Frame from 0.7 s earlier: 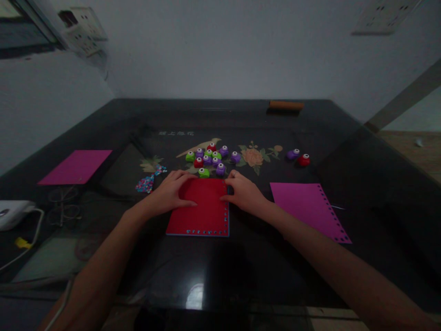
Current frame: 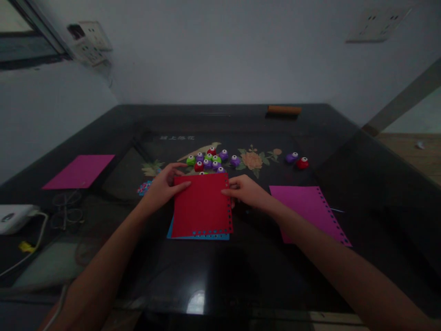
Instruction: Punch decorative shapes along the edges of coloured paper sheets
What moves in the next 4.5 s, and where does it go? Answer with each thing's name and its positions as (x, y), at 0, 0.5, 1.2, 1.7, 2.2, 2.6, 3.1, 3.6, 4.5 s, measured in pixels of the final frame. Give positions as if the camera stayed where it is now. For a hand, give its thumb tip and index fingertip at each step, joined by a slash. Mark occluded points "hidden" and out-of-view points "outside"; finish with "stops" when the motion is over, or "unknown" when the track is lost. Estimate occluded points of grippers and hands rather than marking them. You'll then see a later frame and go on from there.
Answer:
red paper sheet: (202, 204) (216, 188) (218, 187) (213, 180) (171, 152) (157, 148) (164, 151) (172, 155) (226, 173)
purple craft punch: (224, 156) (224, 156) (224, 156) (224, 156) (224, 156) (224, 156) (224, 153) (233, 145) (273, 196)
left hand: (192, 184)/(187, 167) (204, 200)/(208, 200) (208, 213)/(214, 197) (208, 206)/(210, 198) (190, 175)/(190, 177) (183, 171)/(183, 176) (188, 173)/(189, 175) (194, 177)/(192, 184) (246, 201)/(245, 211)
right hand: (220, 194)/(226, 198) (235, 174)/(240, 180) (237, 170)/(239, 173) (247, 155)/(245, 163) (236, 158)/(237, 165) (226, 151)/(230, 152) (219, 154)/(229, 155) (227, 146)/(231, 149) (275, 196)/(268, 183)

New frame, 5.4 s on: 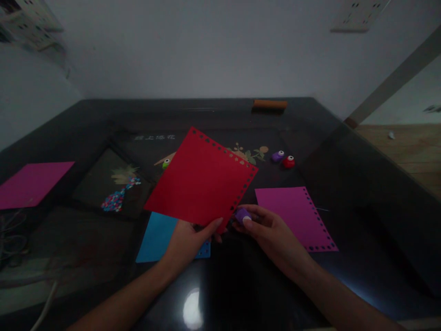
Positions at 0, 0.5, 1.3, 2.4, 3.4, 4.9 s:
red paper sheet: (201, 178) (205, 181) (209, 184) stops
purple craft punch: (243, 216) (241, 219) (238, 224) stops
left hand: (222, 219)/(220, 225) (223, 222)/(221, 231) (223, 225)/(222, 239) (225, 227)/(222, 247) (224, 227)/(223, 245) (225, 229)/(223, 243)
right hand: (242, 222)/(238, 209) (240, 226)/(237, 212) (234, 235)/(233, 217) (230, 233)/(231, 220) stops

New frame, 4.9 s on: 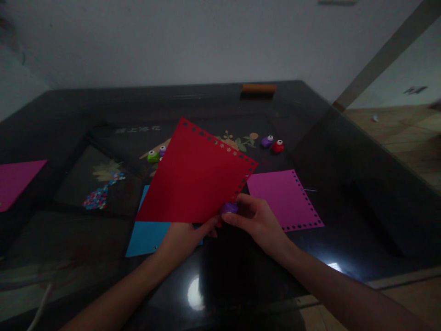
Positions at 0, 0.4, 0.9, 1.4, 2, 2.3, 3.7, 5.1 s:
red paper sheet: (194, 174) (196, 172) (195, 173) (193, 177) (184, 175) (181, 172) (175, 164) (177, 169)
purple craft punch: (229, 211) (230, 209) (230, 210) (230, 209) (227, 208) (228, 206) (233, 205) (236, 199)
left hand: (216, 216)/(214, 229) (216, 216)/(216, 228) (216, 215)/(216, 228) (215, 213)/(217, 232) (210, 211)/(211, 223) (210, 210)/(211, 225) (207, 203)/(207, 221) (206, 204)/(208, 221)
right hand: (221, 216)/(222, 206) (223, 215)/(223, 206) (223, 217)/(222, 206) (222, 217)/(220, 204) (222, 220)/(221, 201) (223, 218)/(222, 199) (235, 198)/(227, 206) (232, 203)/(228, 189)

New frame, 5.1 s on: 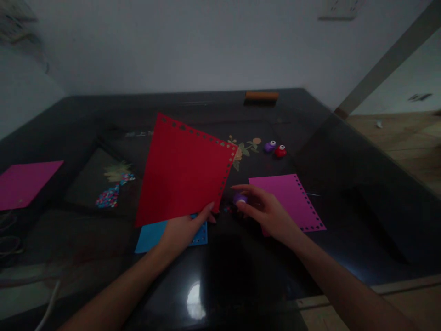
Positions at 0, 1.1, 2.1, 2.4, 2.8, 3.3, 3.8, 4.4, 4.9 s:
red paper sheet: (185, 171) (192, 161) (202, 160) (206, 162) (229, 169) (248, 186) (248, 187) (269, 173) (287, 191)
purple craft punch: (240, 200) (263, 165) (273, 156) stops
left hand: (211, 204)/(213, 221) (211, 200)/(211, 196) (212, 201)/(211, 205) (211, 201)/(212, 199) (216, 207)/(220, 197) (224, 214)/(221, 220) (226, 216)/(223, 202) (228, 219)/(232, 213) (256, 226)/(265, 224)
right hand: (237, 204)/(232, 191) (258, 168)/(259, 160) (271, 158)/(273, 154) (272, 158)/(275, 151) (278, 176)/(272, 180) (271, 195)/(268, 188) (276, 192)/(274, 187) (302, 182)/(303, 176) (318, 195)/(315, 186)

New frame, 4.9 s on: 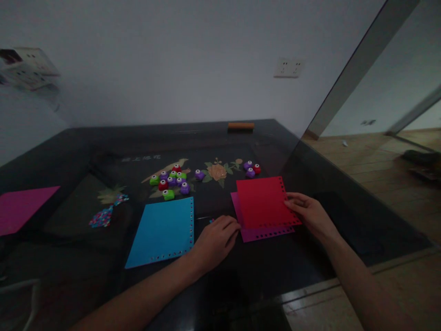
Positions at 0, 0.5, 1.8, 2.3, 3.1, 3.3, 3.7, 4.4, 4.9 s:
red paper sheet: (265, 201) (261, 208) (260, 210) stops
left hand: (236, 231)/(243, 229) (234, 234)/(244, 225) (243, 252)/(255, 244) stops
right hand: (284, 201)/(284, 194) (279, 204)/(278, 194) (280, 203)/(279, 196) (280, 200)/(276, 197) (267, 186)/(264, 187) stops

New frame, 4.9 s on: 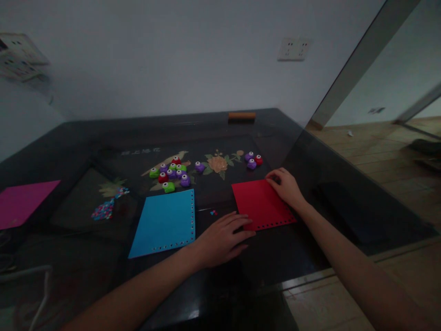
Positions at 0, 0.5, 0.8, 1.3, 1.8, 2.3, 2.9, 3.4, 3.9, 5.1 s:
bright blue paper sheet: (165, 221) (165, 221) (165, 221) (165, 221) (165, 221) (165, 221) (161, 218) (165, 199) (193, 187) (217, 182)
left hand: (245, 246)/(256, 235) (203, 207)/(214, 198) (149, 190)/(154, 187) (160, 204)/(160, 194) (165, 216)/(164, 192) (164, 213)/(161, 195) (146, 195)/(143, 194) (148, 186)/(155, 181) (176, 202)/(175, 211) (200, 202)/(199, 211)
right hand: (269, 178)/(267, 179) (271, 177)/(270, 177) (273, 175)/(273, 175) (204, 197)/(200, 191) (188, 208)/(188, 190) (189, 206)/(189, 194) (185, 200)/(192, 200) (190, 184)/(198, 187) (215, 174)/(224, 176) (225, 198)/(227, 200)

